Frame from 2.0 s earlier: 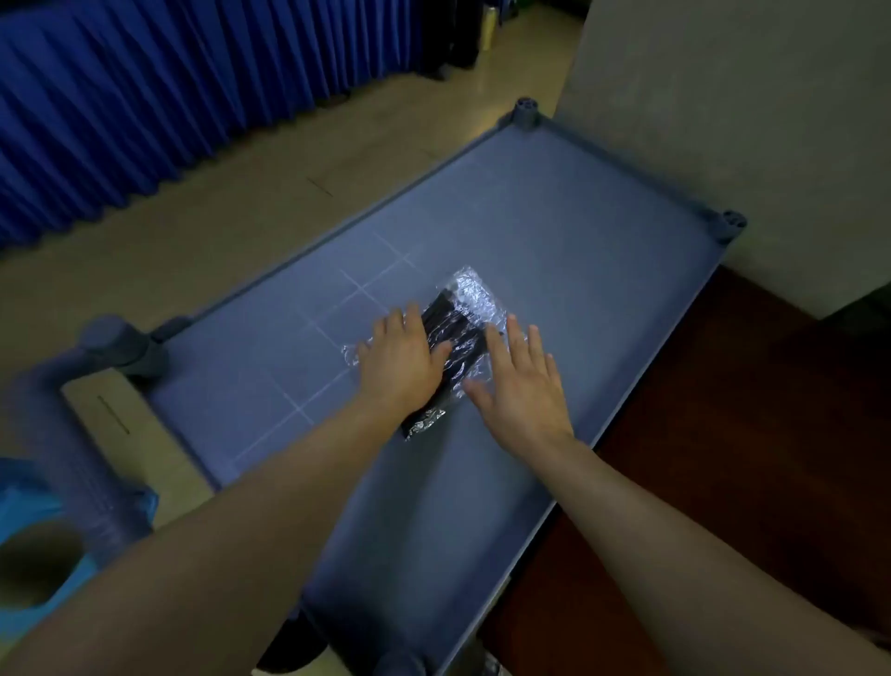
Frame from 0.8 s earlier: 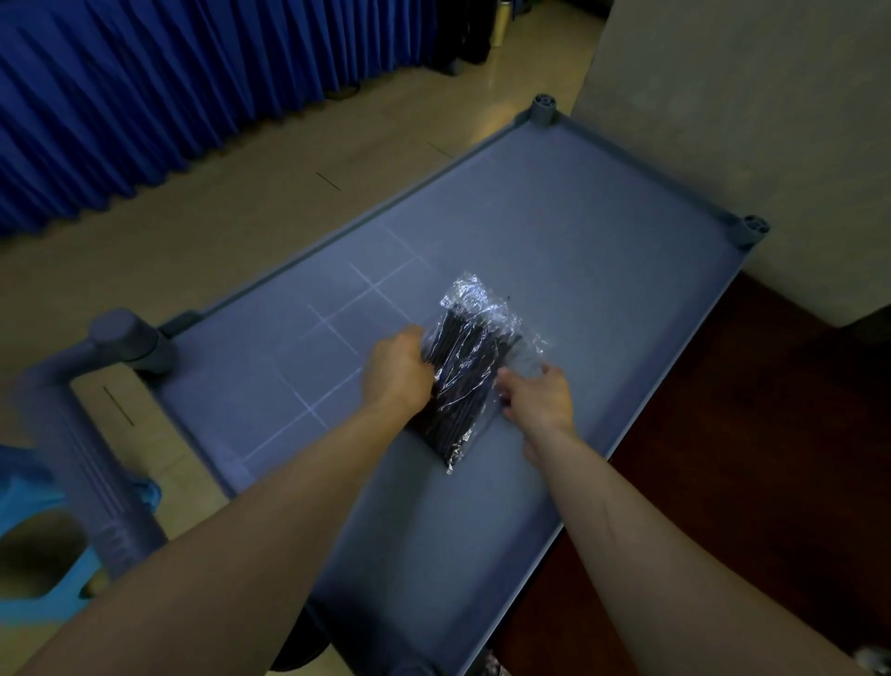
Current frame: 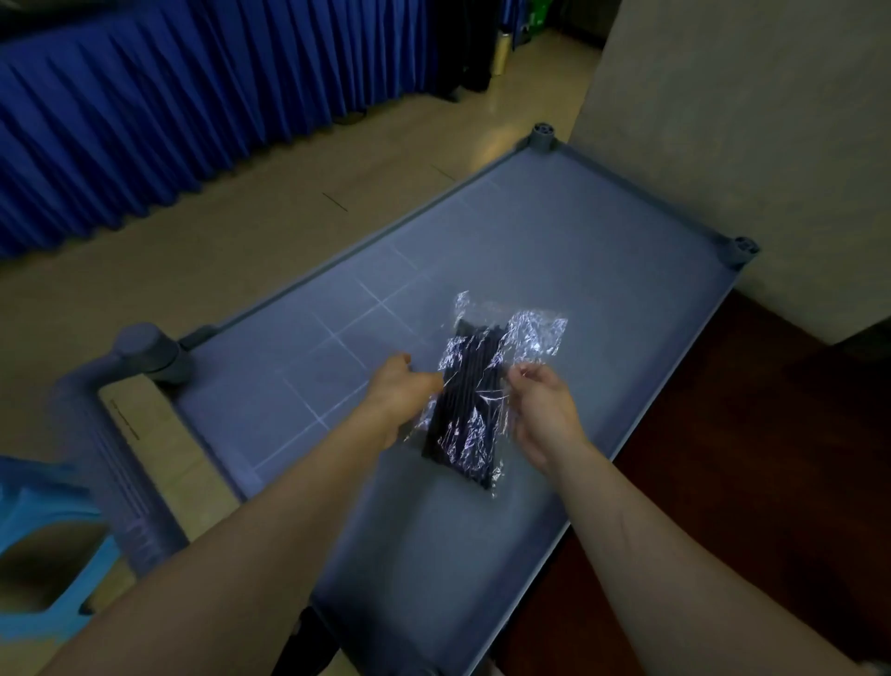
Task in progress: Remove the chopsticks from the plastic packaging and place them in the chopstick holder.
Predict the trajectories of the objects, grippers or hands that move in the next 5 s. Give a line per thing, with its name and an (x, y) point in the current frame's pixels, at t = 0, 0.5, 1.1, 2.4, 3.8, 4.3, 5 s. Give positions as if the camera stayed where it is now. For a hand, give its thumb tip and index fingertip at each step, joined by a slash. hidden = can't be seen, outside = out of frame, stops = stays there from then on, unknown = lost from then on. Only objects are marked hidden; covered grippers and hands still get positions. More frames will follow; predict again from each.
clear plastic chopstick bag: (480, 393) (496, 371) (655, 354) outside outside outside outside
left hand: (440, 383)/(408, 357) (480, 346)/(471, 350) (632, 322)/(620, 312) outside outside outside outside
right hand: (506, 376)/(508, 374) (533, 356)/(519, 353) (725, 338)/(694, 327) outside unknown

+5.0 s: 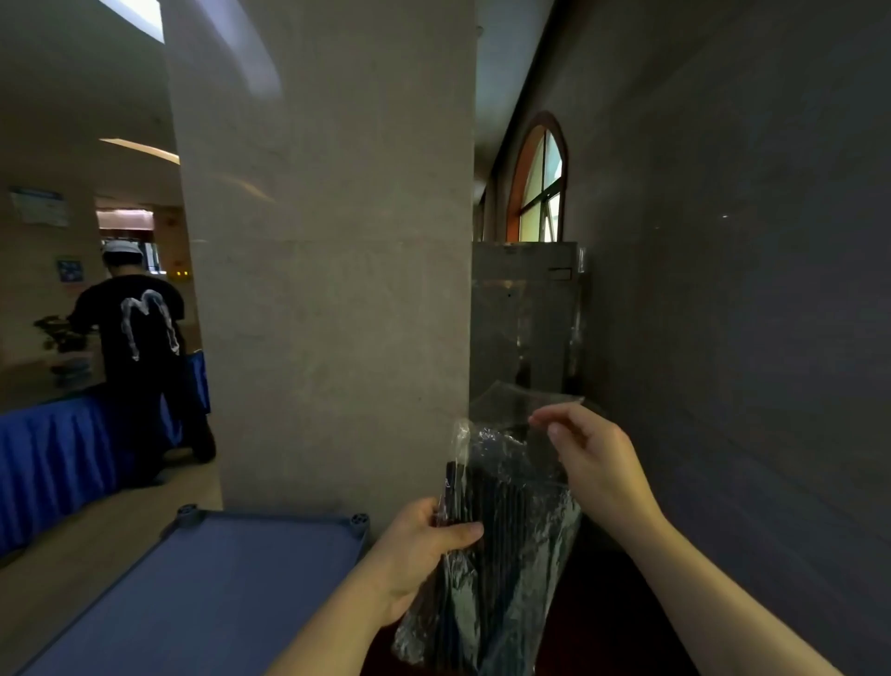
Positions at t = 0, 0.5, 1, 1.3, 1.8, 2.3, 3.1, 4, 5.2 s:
clear plastic chopstick bag: (498, 537) (485, 570) (482, 609) (483, 642) outside outside (504, 667) (507, 674) (511, 644)
bundle of black chopsticks: hidden hidden hidden hidden hidden (481, 664) (506, 600) (719, 516) outside
left hand: (482, 534)/(481, 516) (472, 564)/(471, 549) (468, 596)/(477, 588) (482, 620)/(489, 603) (501, 655)/(514, 648) outside outside/(513, 659) outside outside/(509, 661)
right hand: (553, 425)/(531, 417) (527, 484)/(513, 485) (495, 565)/(499, 552) (475, 592)/(477, 570) (479, 610)/(481, 606) (500, 558)/(502, 564) (513, 516)/(516, 540) (742, 458)/(743, 486) outside

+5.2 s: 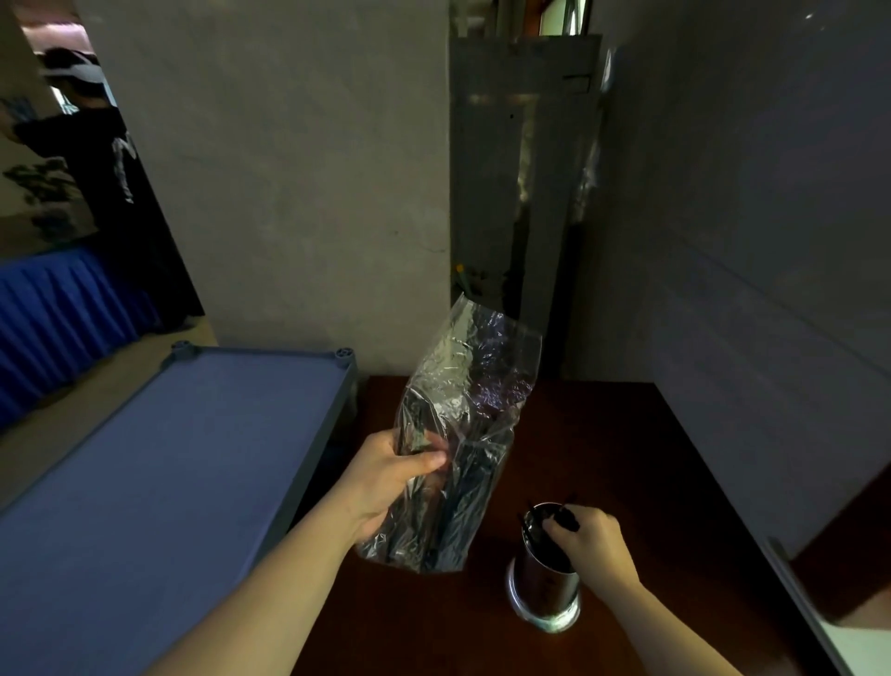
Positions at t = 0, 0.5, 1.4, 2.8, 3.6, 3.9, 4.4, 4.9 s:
clear plastic chopstick bag: (452, 439) (453, 430) (446, 388) (426, 398) (424, 414) (426, 420) (436, 408) (436, 414)
bundle of black chopsticks: hidden hidden hidden hidden (416, 435) (425, 413) (427, 395) (451, 344)
left hand: (445, 464)/(448, 451) (445, 449)/(448, 433) (452, 410)/(456, 391) (427, 402)/(433, 388) (430, 407)/(445, 400) (440, 429)/(454, 415) (440, 414)/(452, 409) (441, 426)/(454, 420)
right hand: (550, 524)/(557, 546) (548, 536)/(554, 539) (468, 439)/(465, 437) (427, 354)/(432, 330) (403, 364)/(414, 362) (417, 332)/(422, 333) (407, 336)/(421, 330) (451, 290)/(453, 300)

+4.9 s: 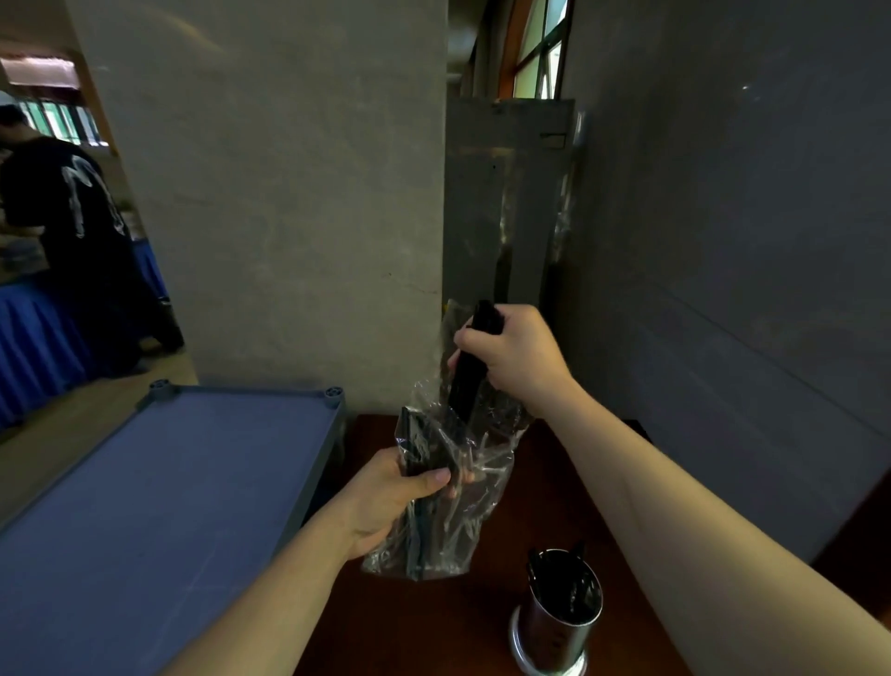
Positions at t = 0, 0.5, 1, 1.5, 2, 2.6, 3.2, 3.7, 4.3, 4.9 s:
clear plastic chopstick bag: (448, 460) (455, 465) (453, 499) (461, 496) (451, 495) (452, 489) (452, 484) (450, 487) (448, 487) (460, 482)
bundle of black chopsticks: (464, 390) (548, 354) (629, 374) (671, 383) (603, 513) (613, 506) (597, 548) (588, 567) (575, 590) (608, 567)
bundle of black chopsticks: (416, 491) (414, 497) (416, 545) (425, 544) (416, 545) (421, 541) (421, 536) (419, 539) (417, 538) (429, 533)
single black chopstick: hidden hidden (525, 448) (514, 489) (506, 523) stops
left hand: (453, 473)/(465, 466) (444, 478)/(455, 468) (440, 520)/(450, 512) (449, 519)/(460, 512) (440, 519)/(450, 510) (442, 513)/(453, 505) (442, 508)/(453, 502) (440, 509)/(452, 503) (438, 510)/(449, 504) (449, 506)/(461, 501)
right hand: (463, 338)/(465, 348) (570, 295)/(568, 303) (660, 325)/(655, 334) (704, 350)/(697, 356) (605, 464)/(601, 471) (624, 457)/(620, 462) (597, 511)/(589, 513) (588, 542)/(582, 541) (572, 574)/(572, 556) (601, 513)/(600, 550)

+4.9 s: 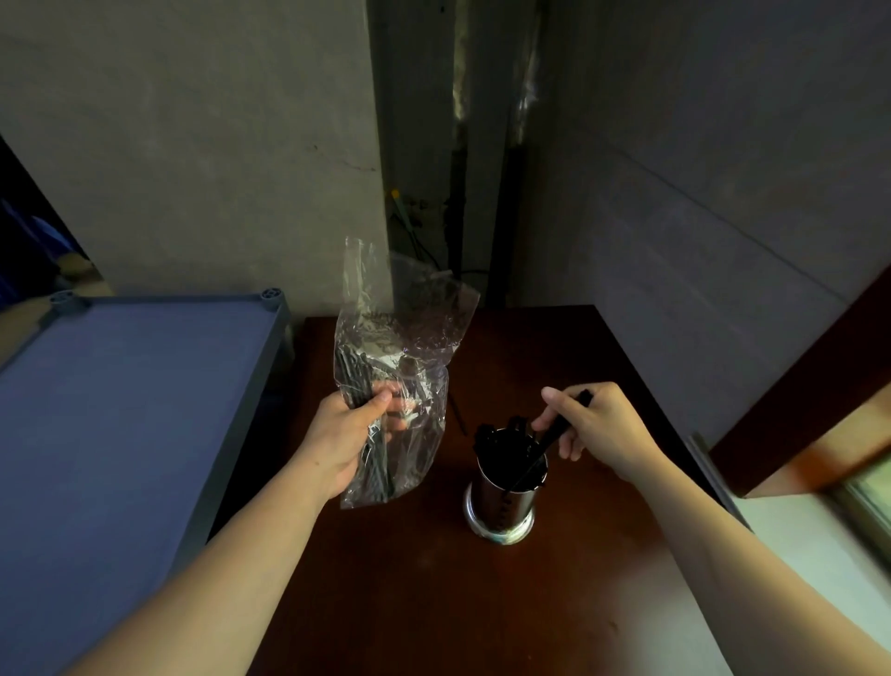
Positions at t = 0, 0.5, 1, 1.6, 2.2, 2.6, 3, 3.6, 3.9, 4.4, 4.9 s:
clear plastic chopstick bag: (398, 371) (394, 364) (383, 366) (379, 368) (365, 380) (346, 402) (325, 421) (326, 428) (331, 432) (357, 440) (378, 436)
bundle of black chopsticks: (548, 438) (552, 393) (528, 435) (517, 450) hidden hidden hidden hidden hidden hidden hidden
bundle of black chopsticks: (368, 424) (368, 417) (360, 416) (358, 417) (356, 429) (349, 443) (340, 448) (342, 454) (348, 452) (368, 411) (409, 393)
left hand: (388, 396)/(401, 390) (389, 390)/(399, 385) (382, 388)/(394, 382) (378, 391)/(390, 384) (386, 414)/(388, 392) (385, 447)/(389, 409) (381, 434)/(384, 406) (335, 475)/(389, 415) (339, 477)/(388, 420) (350, 477)/(392, 454) (384, 465)/(406, 458)
right hand: (543, 389)/(541, 424) (546, 328)/(549, 369) (513, 395)/(521, 424) (509, 422)/(515, 429) (486, 353)/(475, 349) (416, 328)/(386, 328) (338, 367)/(338, 367) (334, 382)/(312, 369) (315, 392)/(320, 386) (370, 343)/(374, 344) (406, 342)/(411, 347)

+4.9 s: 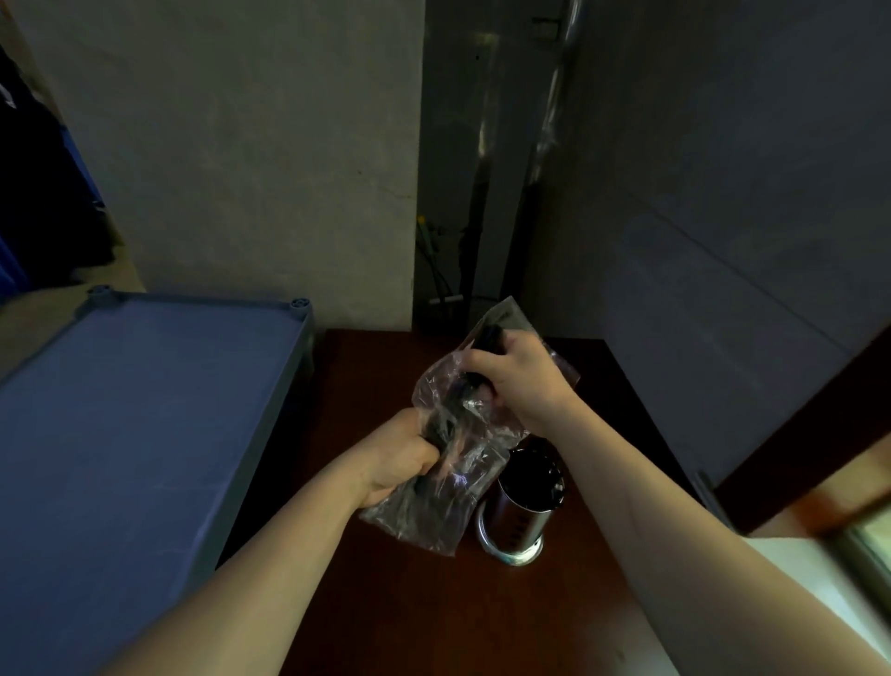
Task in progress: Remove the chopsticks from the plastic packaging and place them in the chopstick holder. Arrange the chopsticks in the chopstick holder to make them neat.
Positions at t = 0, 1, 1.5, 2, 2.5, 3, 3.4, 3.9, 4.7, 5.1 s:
clear plastic chopstick bag: (459, 435) (418, 432) (389, 459) (378, 477) (362, 517) (349, 509) (323, 471) stops
bundle of black chopsticks: (457, 404) (580, 404) (542, 450) (536, 465) (533, 464) hidden hidden hidden hidden hidden
single black chopstick: (467, 423) (467, 423) (467, 423) (467, 423) (467, 423) (467, 423) (467, 423) (467, 423) (461, 447) (443, 447)
left hand: (426, 471)/(452, 465) (391, 473)/(412, 434) (375, 493)/(367, 445) (379, 508)/(363, 469) (364, 498)/(315, 466) (349, 486)/(343, 450) (370, 503)/(356, 464) (382, 490)/(349, 444) (384, 466)/(365, 437) (381, 464)/(377, 444)
right hand: (457, 358)/(462, 362) (589, 366)/(592, 375) (542, 434)/(544, 443) (531, 463)/(534, 463) (541, 458)/(540, 448) (485, 408)/(472, 405) (440, 431)/(435, 414) (448, 447)/(457, 433) (462, 476)/(459, 472) (428, 472)/(422, 467)

